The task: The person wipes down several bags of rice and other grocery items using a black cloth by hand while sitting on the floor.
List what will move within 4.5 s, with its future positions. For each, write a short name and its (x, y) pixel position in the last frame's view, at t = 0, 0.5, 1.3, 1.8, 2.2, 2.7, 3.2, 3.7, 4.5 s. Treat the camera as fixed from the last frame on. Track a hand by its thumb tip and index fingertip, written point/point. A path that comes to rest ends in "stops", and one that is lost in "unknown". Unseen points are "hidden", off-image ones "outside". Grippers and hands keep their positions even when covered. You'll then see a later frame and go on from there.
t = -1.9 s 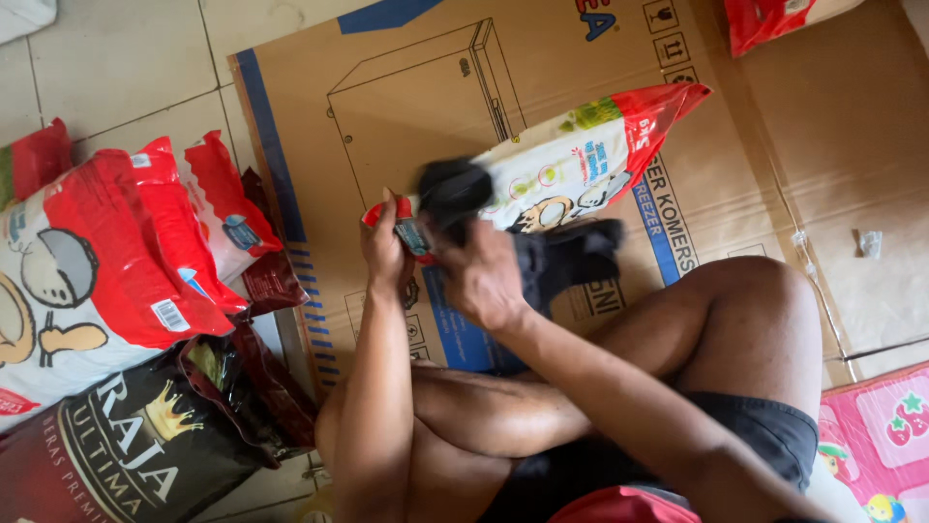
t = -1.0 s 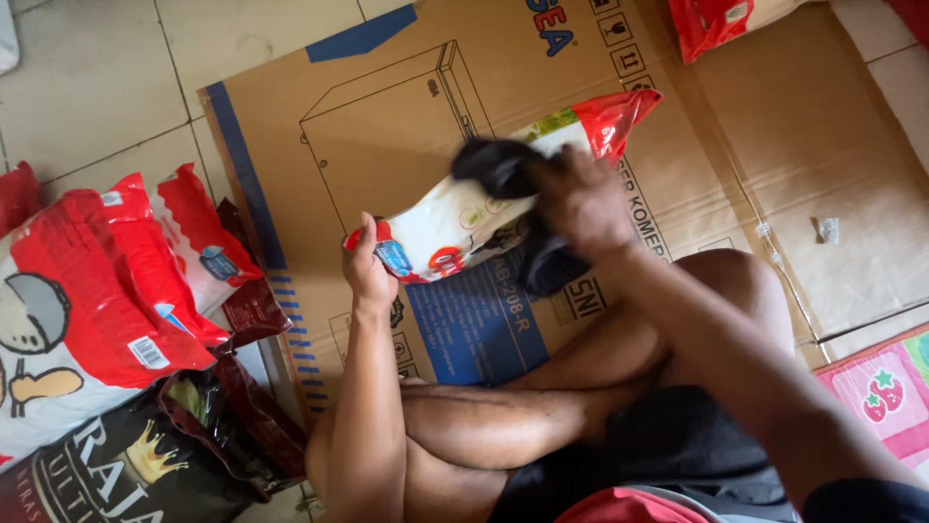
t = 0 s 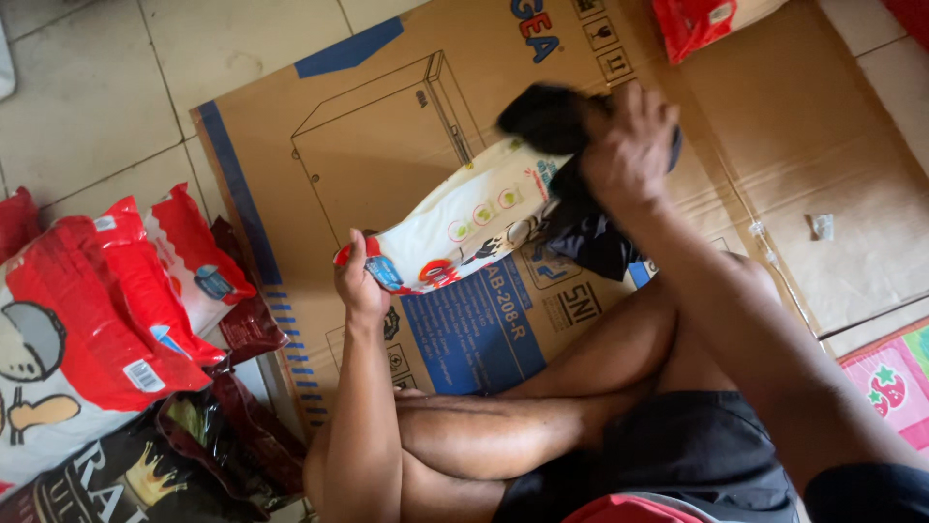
red and white Sumo rice bag: (482, 212) (492, 202) (487, 193) (507, 187) (458, 228) (469, 213) (492, 185) (458, 195) (447, 161)
black cloth: (578, 177) (649, 180) (513, 225) (424, 207) (529, 212) (607, 155) (458, 250) (543, 177) (483, 254)
left hand: (353, 240)/(376, 257) (356, 236)/(376, 257) (356, 239)/(380, 257) (368, 272)/(373, 272) (341, 270)/(364, 268) (395, 271)/(368, 227) (380, 237)/(385, 245) (419, 261)/(400, 243) (396, 268)/(399, 269)
right hand: (603, 138)/(583, 109) (706, 153)/(705, 147) (474, 235)/(461, 210) (424, 207)/(405, 201) (518, 191)/(491, 160) (661, 100)/(670, 94) (419, 288)/(416, 275) (514, 215)/(537, 175) (420, 313)/(402, 288)

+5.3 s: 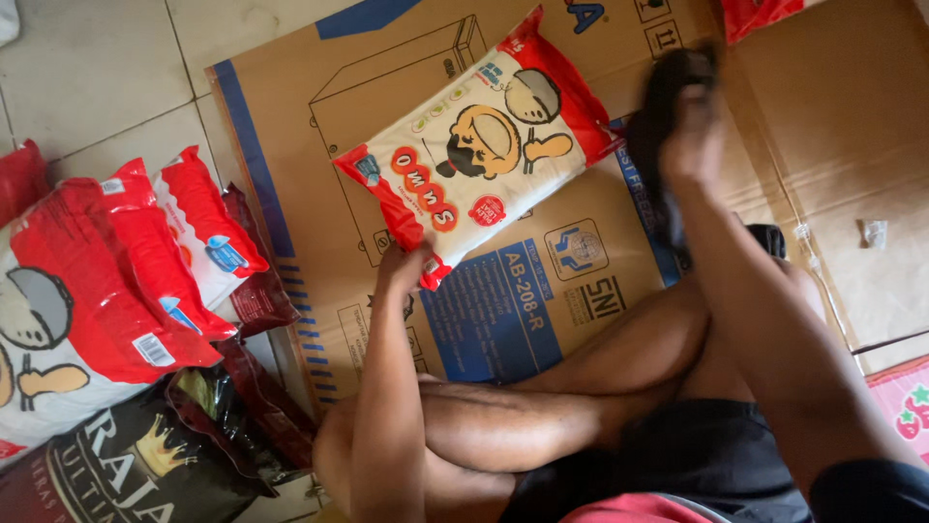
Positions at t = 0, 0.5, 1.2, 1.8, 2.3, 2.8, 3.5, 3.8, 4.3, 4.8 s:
red and white Sumo rice bag: (482, 148) (500, 153) (500, 153) (503, 160) (485, 171) (492, 162) (500, 172) (497, 169) (511, 185) (515, 206)
black cloth: (662, 145) (547, 248) (515, 277) (496, 229) (503, 137) (502, 92) (493, 84) (490, 177) (553, 268) (546, 260)
left hand: (429, 241)/(419, 245) (546, 332)/(547, 333) (476, 287)/(452, 211) (448, 273)/(429, 244) (476, 291)/(447, 271) (482, 291)/(460, 274) (494, 296)/(471, 276) (487, 306)/(454, 285) (465, 323)/(463, 327) (513, 364)/(494, 364)
right hand: (686, 109)/(699, 81) (449, 258)/(443, 264) (555, 279)/(551, 269) (501, 286)/(493, 243) (433, 174)/(434, 114) (431, 117)/(436, 70) (426, 100)/(432, 56) (472, 229)/(461, 173) (574, 314)/(569, 282) (567, 303)/(561, 268)

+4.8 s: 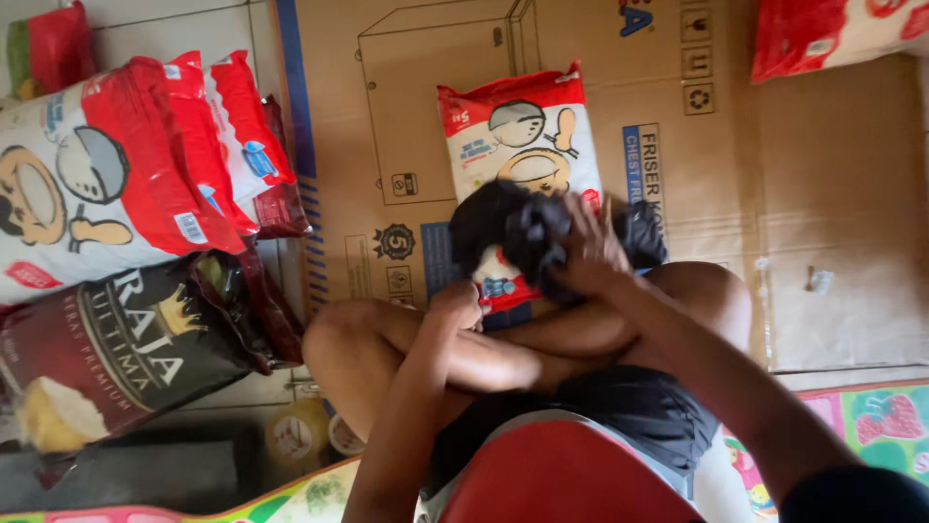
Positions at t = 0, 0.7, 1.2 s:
black cloth: (540, 235) (503, 195) (591, 260)
right hand: (548, 276)/(551, 245) (477, 272)/(465, 240) (604, 282)/(603, 269)

